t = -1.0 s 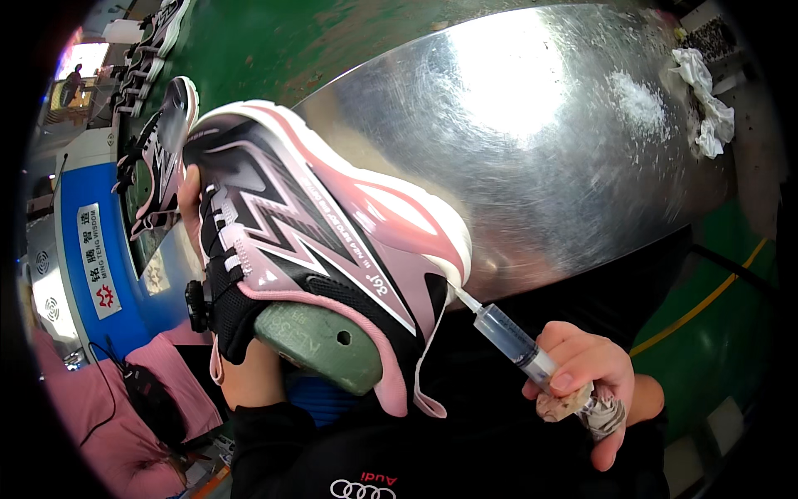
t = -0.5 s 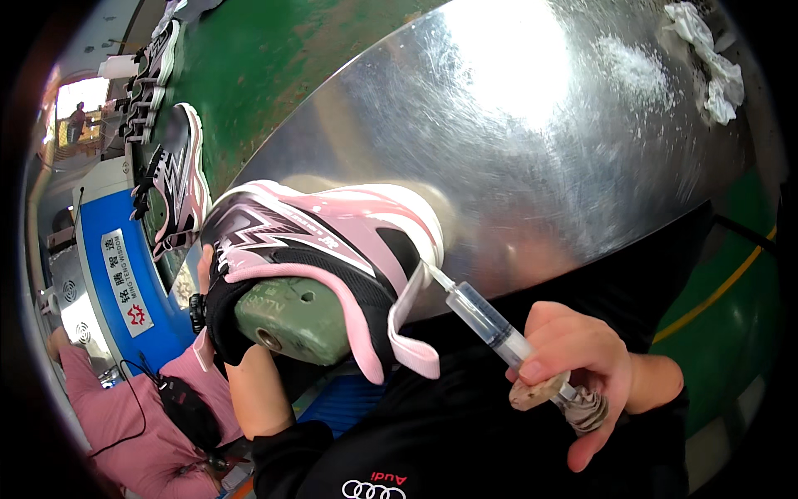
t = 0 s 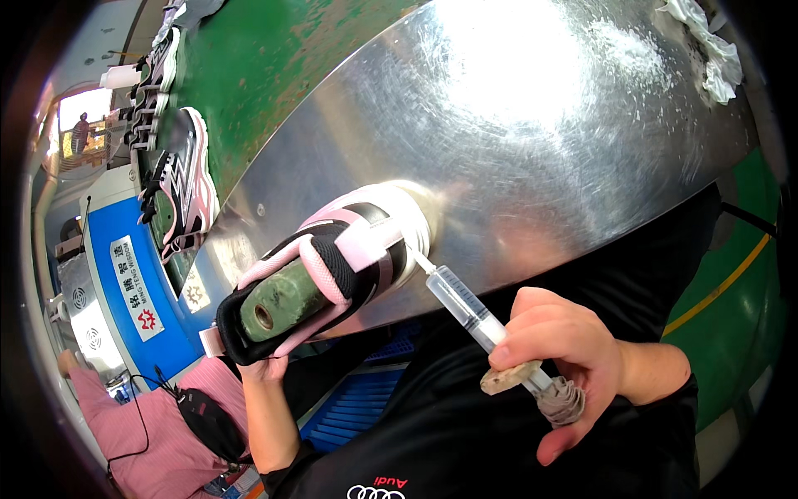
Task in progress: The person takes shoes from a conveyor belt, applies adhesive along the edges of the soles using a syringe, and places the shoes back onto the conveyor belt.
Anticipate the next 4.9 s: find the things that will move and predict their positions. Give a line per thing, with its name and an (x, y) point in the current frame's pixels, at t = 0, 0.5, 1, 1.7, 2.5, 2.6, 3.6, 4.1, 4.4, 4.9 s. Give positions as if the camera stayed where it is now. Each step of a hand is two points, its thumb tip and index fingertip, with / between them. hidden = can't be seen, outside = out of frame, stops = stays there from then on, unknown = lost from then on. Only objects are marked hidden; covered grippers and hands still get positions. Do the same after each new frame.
black and pink sneaker: (318, 277) (346, 292) (342, 303) (347, 331) (383, 330) (381, 325) (337, 282) (292, 364) outside outside
clear adhesive syringe: (489, 332) (487, 349) (469, 382) (575, 498) (619, 472) (615, 472) (614, 470) (654, 141) (638, 117) (621, 112)
left hand: (245, 317)/(261, 281) (305, 377)/(318, 331) (367, 413)/(383, 339) (469, 397)/(494, 351) (529, 361)/(550, 309) (531, 358)/(550, 308) (517, 367)/(563, 306) (359, 412)/(384, 325) (356, 11)/(403, 4) (189, 253)/(176, 246)
right hand: (532, 465)/(495, 363) (517, 477)/(490, 380) outside/(462, 422) unknown

